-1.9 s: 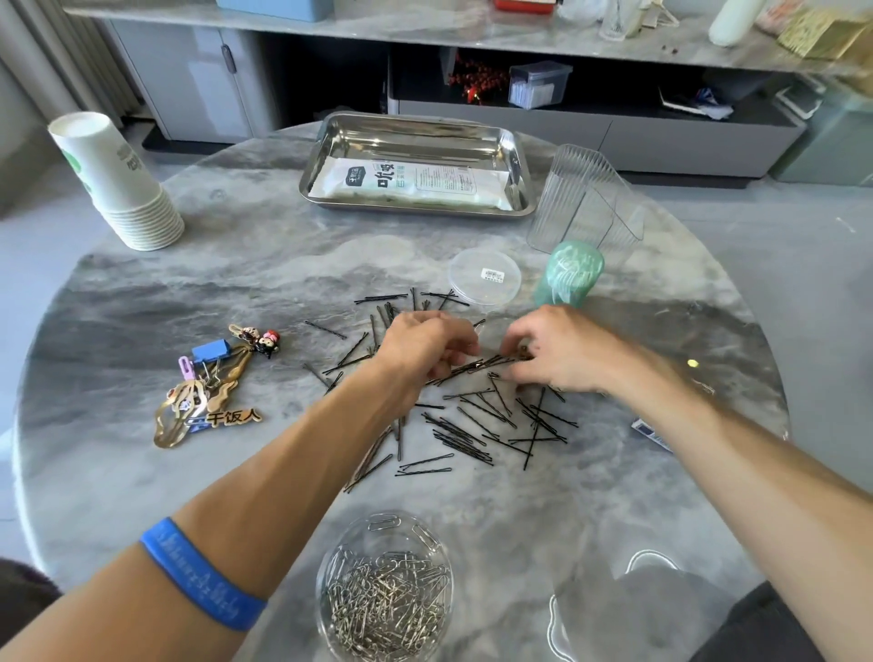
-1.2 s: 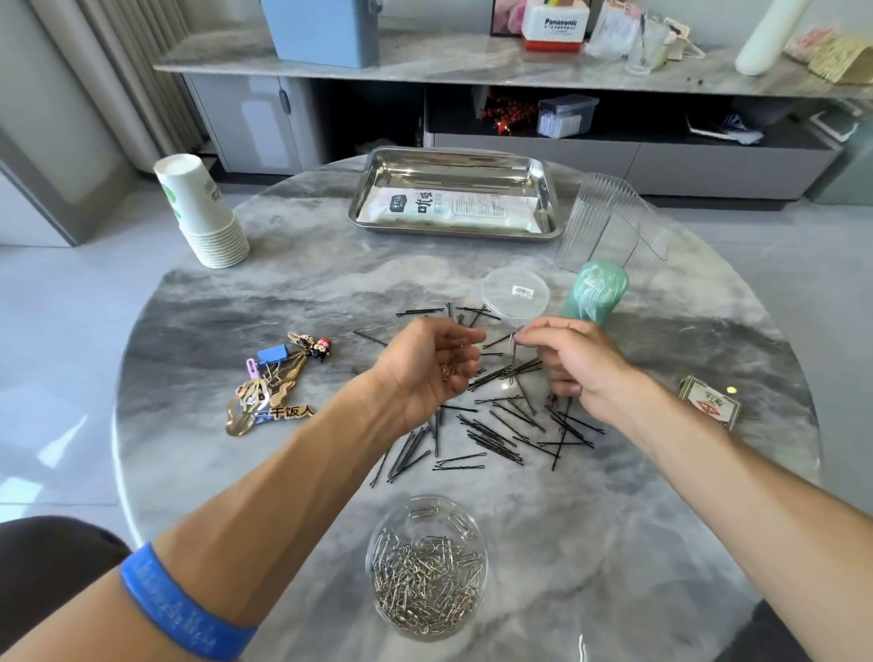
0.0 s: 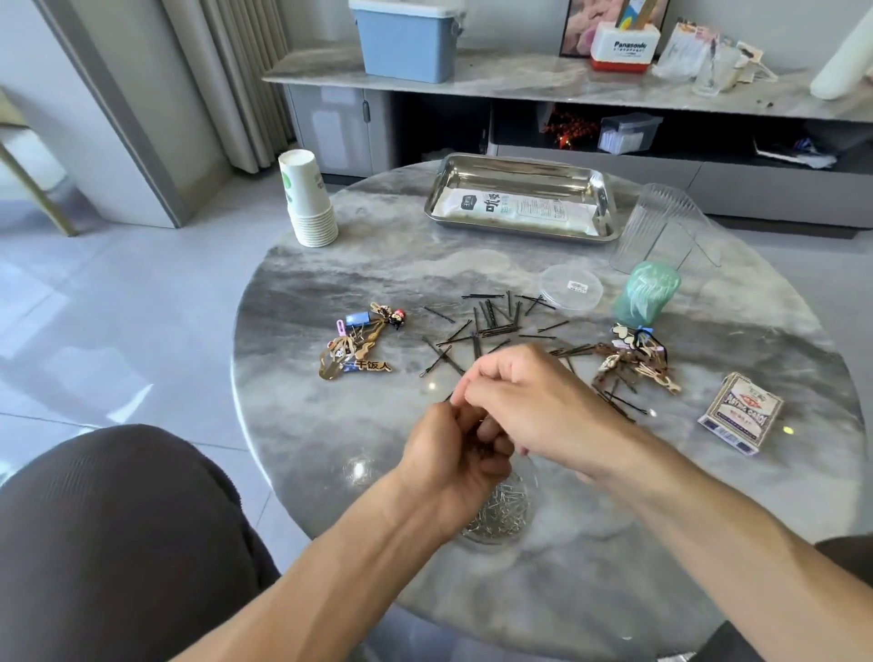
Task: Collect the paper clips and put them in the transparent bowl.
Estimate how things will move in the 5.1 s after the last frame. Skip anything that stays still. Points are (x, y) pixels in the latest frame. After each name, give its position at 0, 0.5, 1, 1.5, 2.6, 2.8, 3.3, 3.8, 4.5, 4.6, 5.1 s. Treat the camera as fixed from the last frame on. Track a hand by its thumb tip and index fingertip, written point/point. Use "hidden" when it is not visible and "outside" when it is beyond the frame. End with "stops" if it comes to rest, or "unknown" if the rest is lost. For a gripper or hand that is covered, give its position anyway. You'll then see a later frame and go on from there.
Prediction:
clear round plastic bowl: (499, 505) (499, 505) (499, 505) (492, 468) (518, 409) (529, 415) (525, 398) (512, 336) (482, 332) (489, 329) (468, 350)
clear round lid with label: (570, 288) (570, 288) (570, 288) (570, 288) (570, 288) (570, 288) (570, 288) (567, 284) (502, 293) (514, 310) (505, 343)
gold bow hair clip: hidden hidden hidden (659, 378) (652, 416) (650, 422) (625, 481) stops
left hand: (481, 420)/(485, 421) (466, 388)/(500, 423) (469, 388)/(518, 415) (451, 400)/(464, 400) (484, 382)/(489, 387) (495, 386)/(501, 393) (494, 372)/(499, 377) (494, 352)/(498, 350) (493, 339)/(479, 340) (496, 334)/(493, 336) (479, 336)/(459, 308)
right hand: (468, 396)/(456, 411) (569, 374)/(530, 348) (580, 370)/(551, 347) (534, 432)/(526, 437) (677, 366)/(672, 342) (652, 357)/(656, 342) (666, 323)/(660, 322) (570, 300)/(568, 279) (504, 304)/(506, 271) (502, 338)/(500, 283) (499, 396)/(490, 290)

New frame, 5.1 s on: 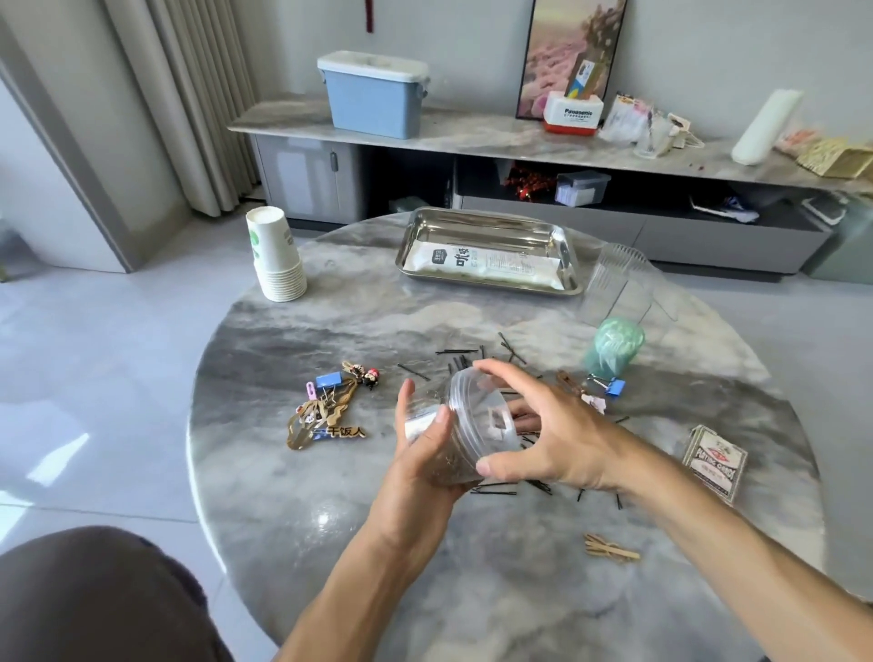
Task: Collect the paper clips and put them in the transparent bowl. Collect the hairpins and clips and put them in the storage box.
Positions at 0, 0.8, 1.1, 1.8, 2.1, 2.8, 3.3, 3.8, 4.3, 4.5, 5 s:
clear round plastic bowl: (450, 431) (445, 421) (447, 428) (527, 316) stops
clear round lid with label: (486, 418) (481, 412) (479, 418) (527, 301) (534, 304) stops
clear ribbed storage box: (628, 291) (628, 291) (628, 291) (628, 291) (622, 290) (646, 234) (413, 440) (456, 530) (465, 549) stops
gold loop hair clips: (629, 445) (629, 445) (629, 445) (629, 445) (629, 445) (629, 445) (629, 445) (629, 445) (612, 434) (610, 427) (647, 426)
left hand: (460, 413)/(437, 378) (467, 404)/(445, 366) (458, 405)/(440, 369) (409, 401)/(434, 394) (439, 404)/(466, 401) (485, 405)/(478, 385) (406, 447)/(381, 386) (426, 454)/(429, 472) (554, 421)/(578, 415) (551, 425)/(562, 417) (574, 397)/(558, 387)
right hand: (482, 477)/(468, 361) (464, 455)/(461, 355) (456, 465)/(463, 361) (517, 324)/(531, 292) (643, 313)/(651, 287) (655, 269)/(655, 270) (434, 506)/(448, 506) (509, 500)/(528, 508) (601, 443)/(613, 428) (613, 446)/(611, 422) (652, 432)/(641, 424)

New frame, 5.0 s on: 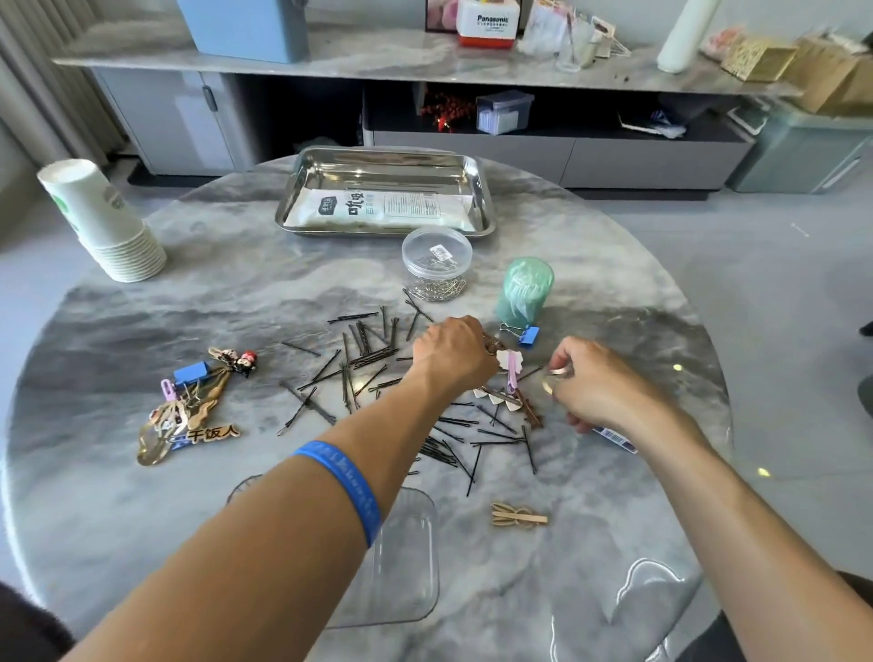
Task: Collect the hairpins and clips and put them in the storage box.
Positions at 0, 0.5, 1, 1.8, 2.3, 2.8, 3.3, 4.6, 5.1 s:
clear ribbed storage box: (366, 557) (366, 557) (366, 557) (366, 557) (366, 557) (366, 557) (366, 557) (336, 554) (325, 515)
blue binder clip: (191, 373) (191, 373) (191, 373) (191, 373) (191, 373) (191, 373) hidden hidden (191, 391)
gold loop hair clips: (557, 378) (489, 360) (353, 413) (164, 656) (164, 656) (164, 656) (164, 656) (205, 637) (228, 534)
left hand: (485, 353)/(469, 344) (440, 347)/(432, 332) (327, 390)/(323, 383) (149, 421)/(125, 405) (210, 460)/(200, 463) (232, 401)/(220, 387) (252, 406)/(232, 395) (215, 477)/(227, 410) (206, 409)/(187, 412)
right hand: (564, 383)/(552, 376) (486, 348)/(483, 326) (363, 381)/(368, 371) (229, 526)/(235, 503) (275, 471)/(264, 475) (289, 470)/(286, 476) (296, 470)/(295, 480) (330, 493)/(321, 496) (364, 460)/(365, 463)

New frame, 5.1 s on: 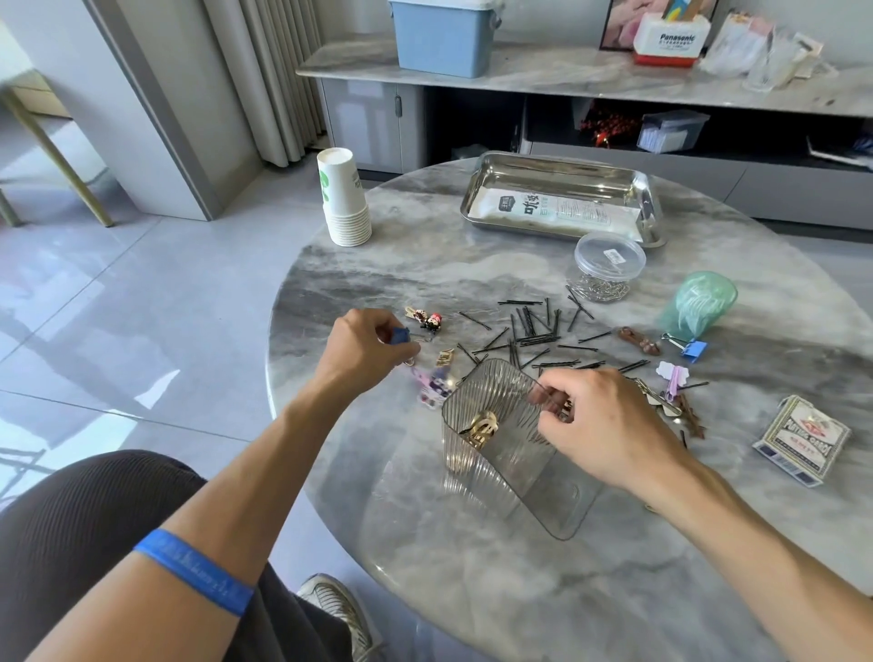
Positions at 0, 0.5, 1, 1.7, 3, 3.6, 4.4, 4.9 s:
clear ribbed storage box: (518, 448) (492, 432) (523, 443) (510, 446) (516, 473) stops
blue binder clip: (398, 334) (418, 328) hidden hidden (443, 476) (443, 476) hidden hidden
blue binder clip: (694, 349) (694, 349) (677, 349) hidden (456, 437) stops
red and black cartoon hair clip: (431, 321) hidden hidden hidden (430, 322) (424, 297) (503, 495) hidden
small pink hair clip: (424, 378) (424, 378) (424, 378) (424, 378) (424, 378) (455, 375) (550, 405) (505, 500)
left hand: (412, 349)/(400, 348) (436, 312)/(439, 301) (525, 399)/(522, 385) (448, 384)/(469, 364) (418, 290)/(428, 291) (429, 310)/(416, 308) (482, 455)/(515, 421) (509, 466)/(527, 443)
right hand: (551, 413)/(553, 416) (535, 387)/(547, 394) (685, 371)/(676, 339) (512, 372)/(520, 365) (466, 362)/(453, 349) (470, 392)/(474, 386) (550, 427)/(567, 406) (565, 422)/(563, 413)

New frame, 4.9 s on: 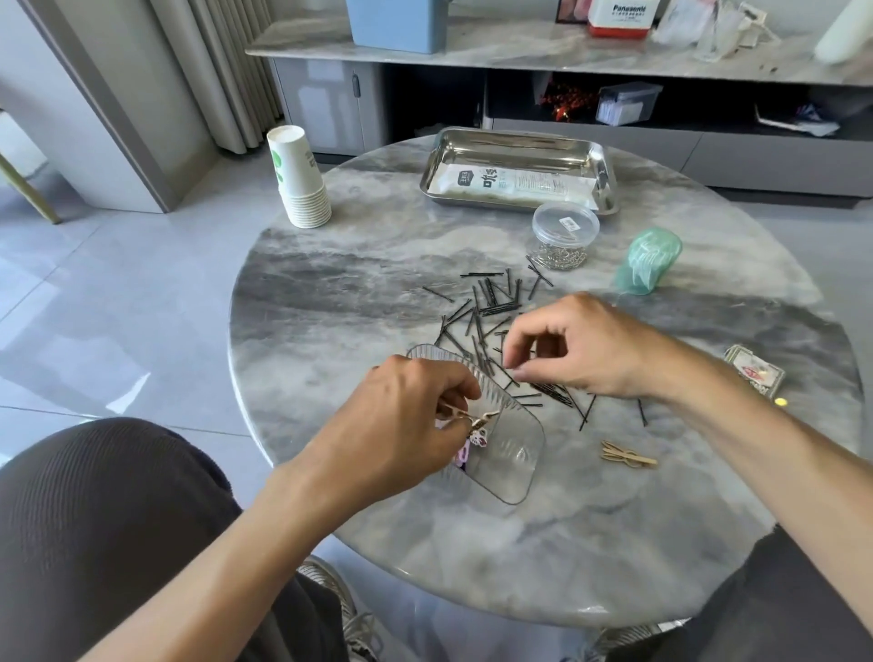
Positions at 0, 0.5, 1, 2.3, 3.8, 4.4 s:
clear ribbed storage box: (484, 430) (480, 416) (445, 393) (381, 291) stops
gold bow hair clip: (628, 456) (607, 460) (477, 341) hidden hidden hidden
pink and white hair clip: (617, 333) (617, 333) (617, 333) (610, 322) (483, 287) (395, 321)
left hand: (465, 421)/(481, 399) (452, 388)/(473, 385) (419, 345)/(436, 321) (557, 339)/(551, 323) (365, 319)/(354, 278) (389, 333)/(363, 272)
right hand: (519, 379)/(516, 370) (621, 467)/(626, 456) (498, 359)/(493, 363) (623, 330)/(615, 315) (455, 296)/(457, 295) (608, 381)/(600, 369)

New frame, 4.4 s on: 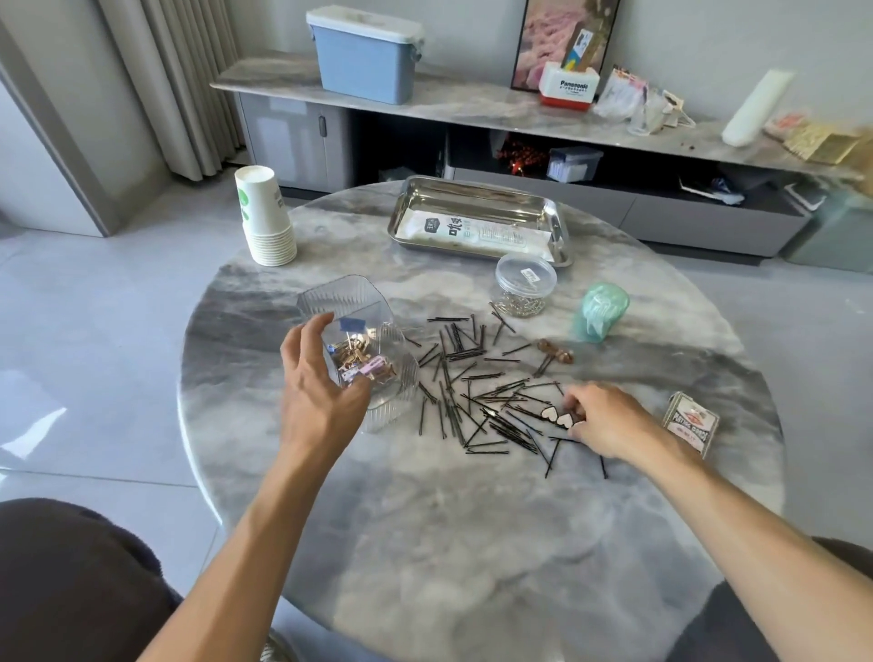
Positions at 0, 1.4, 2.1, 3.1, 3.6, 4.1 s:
triple heart hair clip: (559, 416) (355, 338) (355, 338) (355, 338) (355, 338) hidden
brown beaded hair clip: (554, 351) (377, 345) hidden hidden hidden hidden
long brown hair clip: hidden hidden (594, 408) (325, 332) hidden hidden
left hand: (359, 381)/(335, 318) (358, 387)/(344, 311) (425, 378)/(434, 361) (332, 389)/(345, 377) (467, 382)/(418, 336) (464, 324)/(426, 293)
right hand: (569, 426)/(561, 415) (392, 343)/(391, 339) (595, 415)/(599, 411) (336, 329)/(336, 330) (563, 375)/(603, 366) (498, 335)/(506, 311)

